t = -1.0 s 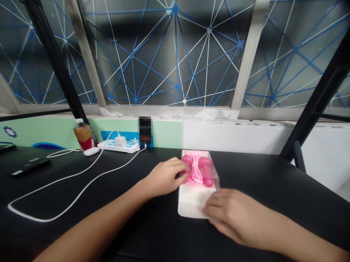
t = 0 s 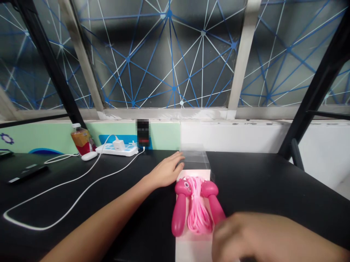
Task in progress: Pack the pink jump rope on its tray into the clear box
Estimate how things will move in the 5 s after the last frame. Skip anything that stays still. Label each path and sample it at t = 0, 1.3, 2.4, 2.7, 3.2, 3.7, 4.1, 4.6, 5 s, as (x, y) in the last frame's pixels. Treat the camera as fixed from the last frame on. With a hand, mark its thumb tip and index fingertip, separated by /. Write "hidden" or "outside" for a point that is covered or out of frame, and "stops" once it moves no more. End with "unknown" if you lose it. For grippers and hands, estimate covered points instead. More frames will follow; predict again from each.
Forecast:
pink jump rope: (197, 206) (195, 207) (195, 205) (194, 205) (193, 206) (193, 205) (192, 205) (191, 202) (191, 195)
pink and white cardboard tray: (197, 238) (197, 239) (197, 239) (197, 239) (197, 239) (197, 239) (195, 238) (196, 234) (192, 229)
left hand: (183, 164)/(186, 159) (186, 193)/(187, 184) (184, 191)/(186, 183) (180, 193)/(186, 183) (179, 191)/(184, 184) (183, 192)/(186, 184) (182, 192)/(184, 183) (183, 192)/(182, 182) (186, 182)/(184, 172)
right hand: outside (206, 195)/(198, 184) (205, 190)/(201, 183) (205, 194)/(200, 181) (205, 193)/(200, 183) (204, 192)/(202, 188) (206, 218)/(200, 207) (202, 212)/(197, 205) (199, 219)/(188, 206)

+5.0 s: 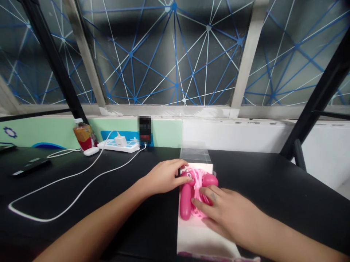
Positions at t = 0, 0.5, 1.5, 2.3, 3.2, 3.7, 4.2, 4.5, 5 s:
pink jump rope: (197, 192) (198, 187) (198, 182) (199, 174) (197, 167) (197, 163) stops
pink and white cardboard tray: (199, 226) (201, 218) (199, 210) (196, 203) (199, 186) (199, 179) stops
clear plastic box: (196, 156) (197, 156) (198, 158) (199, 164) (198, 167) stops
left hand: (191, 179)/(189, 169) (183, 164)/(188, 157) (183, 172)/(189, 170) (182, 173)/(191, 173) (189, 191)/(192, 175) (184, 180)/(191, 172) (183, 182)/(188, 175) (186, 180)/(188, 174) (184, 178)/(184, 176)
right hand: (205, 216)/(194, 202) (206, 206)/(195, 193) (205, 198)/(196, 183) (210, 249)/(199, 224) (212, 189)/(208, 169) (218, 184)/(211, 170) (218, 184)/(209, 171) (217, 183)/(212, 174) (214, 186)/(211, 188)

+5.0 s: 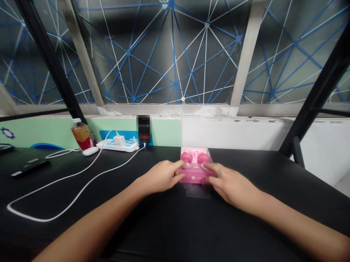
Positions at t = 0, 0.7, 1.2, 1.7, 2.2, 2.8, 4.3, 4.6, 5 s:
left hand: (183, 176)/(184, 174) (187, 176)/(188, 175) (189, 179)/(184, 176) (188, 177)/(181, 181) (186, 177)/(188, 175) (184, 179)/(190, 173) (182, 176)/(190, 173) (185, 176)/(191, 171) (187, 174)/(191, 171)
right hand: (214, 183)/(210, 185) (214, 184)/(208, 179) (213, 181)/(206, 169) (214, 180)/(206, 180) (214, 180)/(206, 179) (216, 182)/(207, 179) (223, 182)/(207, 176) (217, 180)/(207, 173) (217, 176)/(208, 173)

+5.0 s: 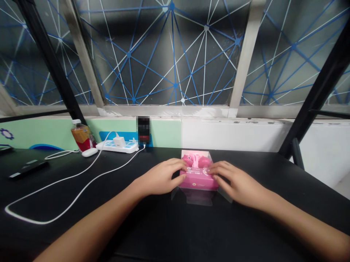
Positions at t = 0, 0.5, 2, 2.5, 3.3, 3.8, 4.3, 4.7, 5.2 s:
pink jump rope: (196, 163) (196, 162) (197, 170) (200, 188) (204, 203) (201, 201) stops
pink and white cardboard tray: (198, 180) (198, 180) (196, 192) (198, 217) (204, 235) stops
clear plastic box: (197, 168) (197, 168) (198, 163) (196, 156) stops
left hand: (186, 176)/(191, 173) (186, 175)/(191, 172) (187, 177)/(190, 171) (186, 164)/(187, 160) (188, 171)/(188, 166) (186, 186)/(186, 179) (187, 188)/(186, 179) stops
right hand: (216, 178)/(207, 175) (215, 178)/(208, 174) (215, 214)/(200, 210) outside (218, 189)/(213, 181) (213, 185)/(208, 182) (214, 184)/(207, 179) stops

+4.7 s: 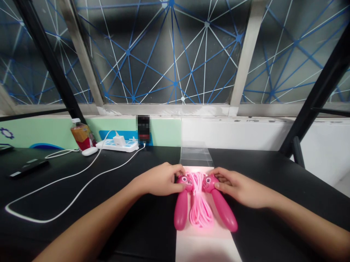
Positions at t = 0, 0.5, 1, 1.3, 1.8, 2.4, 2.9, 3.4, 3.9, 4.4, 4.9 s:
pink jump rope: (200, 201) (200, 201) (201, 202) (200, 202) (202, 200) (200, 190) (199, 182) (197, 187) stops
pink and white cardboard tray: (203, 236) (203, 236) (203, 236) (203, 236) (205, 232) (198, 222) (200, 213) (198, 219) (198, 218) (198, 219) (199, 221)
left hand: (187, 187)/(186, 179) (189, 188)/(186, 180) (190, 188)/(187, 180) (188, 190)/(187, 180) (189, 187)/(187, 178) (190, 176)/(189, 172) (184, 163)/(188, 156) (184, 165)/(187, 158) (179, 162)/(185, 157) stops
right hand: (214, 183)/(206, 178) (213, 184)/(206, 178) (210, 188)/(209, 180) (211, 187)/(209, 180) (211, 187)/(210, 179) (204, 222)/(192, 209) (208, 206)/(194, 197) (207, 212)/(192, 198) (205, 208)/(191, 203) (213, 211)/(191, 206) (213, 206)/(194, 201)

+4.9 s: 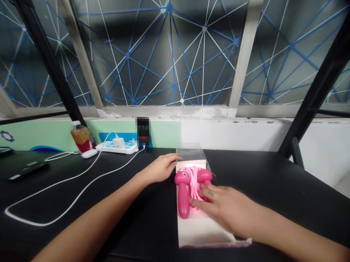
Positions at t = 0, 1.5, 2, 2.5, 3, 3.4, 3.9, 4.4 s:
pink jump rope: (194, 188) (199, 179) (199, 176) (197, 169) (196, 169) (195, 168) (195, 163) (194, 162)
pink and white cardboard tray: (197, 222) (194, 209) (194, 203) (195, 193) (194, 193) (197, 188) (197, 178) (195, 178)
clear plastic box: (192, 156) (197, 162) (198, 163) (197, 163) (197, 164) (196, 166) stops
left hand: (176, 163)/(183, 160) (186, 180)/(191, 163) (189, 193)/(193, 165) (186, 180)/(193, 167) (183, 176)/(192, 171) (184, 173)/(191, 172) (183, 181)/(191, 171) (182, 180)/(186, 171)
right hand: (211, 206)/(192, 202) outside/(196, 237) (207, 259)/(194, 230) (204, 231)/(193, 215) (208, 228)/(194, 206) (212, 189)/(205, 171) (213, 185)/(207, 168) (215, 182)/(208, 173)

